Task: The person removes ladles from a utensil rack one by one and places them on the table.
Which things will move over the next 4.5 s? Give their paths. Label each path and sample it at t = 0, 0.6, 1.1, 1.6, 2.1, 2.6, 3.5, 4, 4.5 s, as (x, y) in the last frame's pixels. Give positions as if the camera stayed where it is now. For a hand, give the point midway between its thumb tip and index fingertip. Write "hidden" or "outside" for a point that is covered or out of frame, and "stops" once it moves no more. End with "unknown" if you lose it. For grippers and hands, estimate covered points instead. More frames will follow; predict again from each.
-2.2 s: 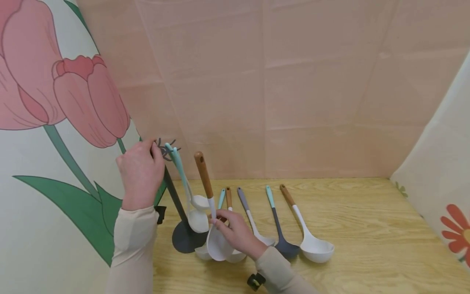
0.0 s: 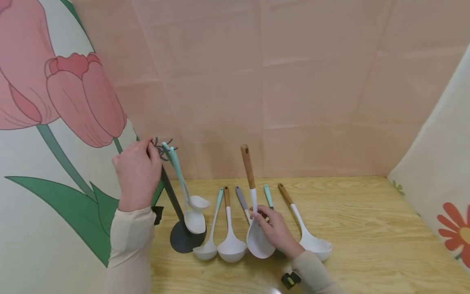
white ladle with wooden handle: (254, 200) (271, 198) (290, 197) (310, 197) (326, 194) (332, 199) (324, 215) stops
right hand: (260, 213) (278, 209) (299, 208) (318, 206) (334, 203) (341, 207) (335, 221) stops

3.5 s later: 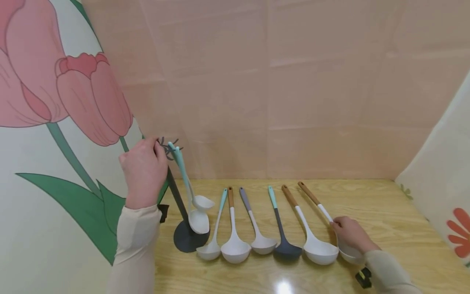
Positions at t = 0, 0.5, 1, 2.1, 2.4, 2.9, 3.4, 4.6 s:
large pale ladle with teal handle: (187, 187) (187, 187) (187, 187) (187, 187) (187, 187) (187, 187) (187, 187) (184, 209)
right hand: (341, 224) (343, 225) (342, 226) (279, 210) (251, 214) (213, 219) (198, 217) (196, 221)

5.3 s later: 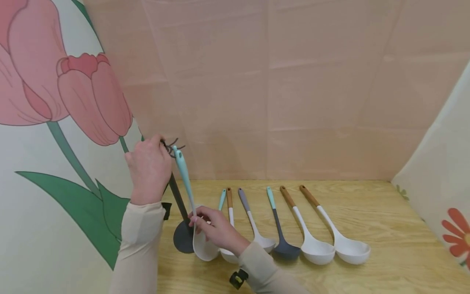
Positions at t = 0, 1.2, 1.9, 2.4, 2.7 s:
large pale ladle with teal handle: (192, 203) (203, 203) (216, 202) (226, 203) (234, 204)
right hand: (199, 219) (210, 219) (222, 217) (233, 218) (240, 218)

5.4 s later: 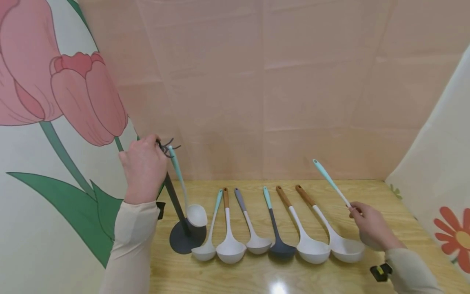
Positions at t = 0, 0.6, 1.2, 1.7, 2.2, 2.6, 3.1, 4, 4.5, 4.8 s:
large pale ladle with teal handle: (347, 203) (351, 211) (346, 219) stops
small pale ladle with teal handle: (183, 185) (183, 185) (183, 185) (183, 185) (183, 185) (183, 185) (183, 185) (178, 196) (181, 200) (182, 201)
right hand: (357, 208) (363, 216) (358, 224) (356, 223) (344, 214) (308, 205) (250, 205) (189, 213) stops

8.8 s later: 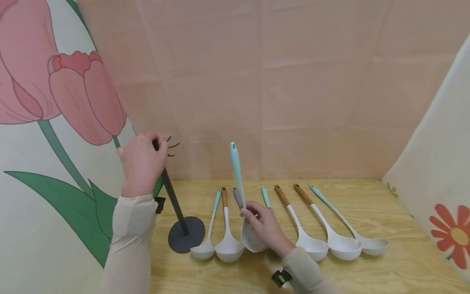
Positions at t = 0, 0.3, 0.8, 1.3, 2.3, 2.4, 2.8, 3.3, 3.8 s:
small pale ladle with teal handle: (242, 195) (254, 194) (271, 197) (294, 199) (353, 200) (357, 201) (365, 201) (367, 205) (373, 213)
right hand: (249, 210) (260, 208) (279, 210) (302, 212) (365, 208) (368, 207) (376, 207) (380, 209) (388, 220)

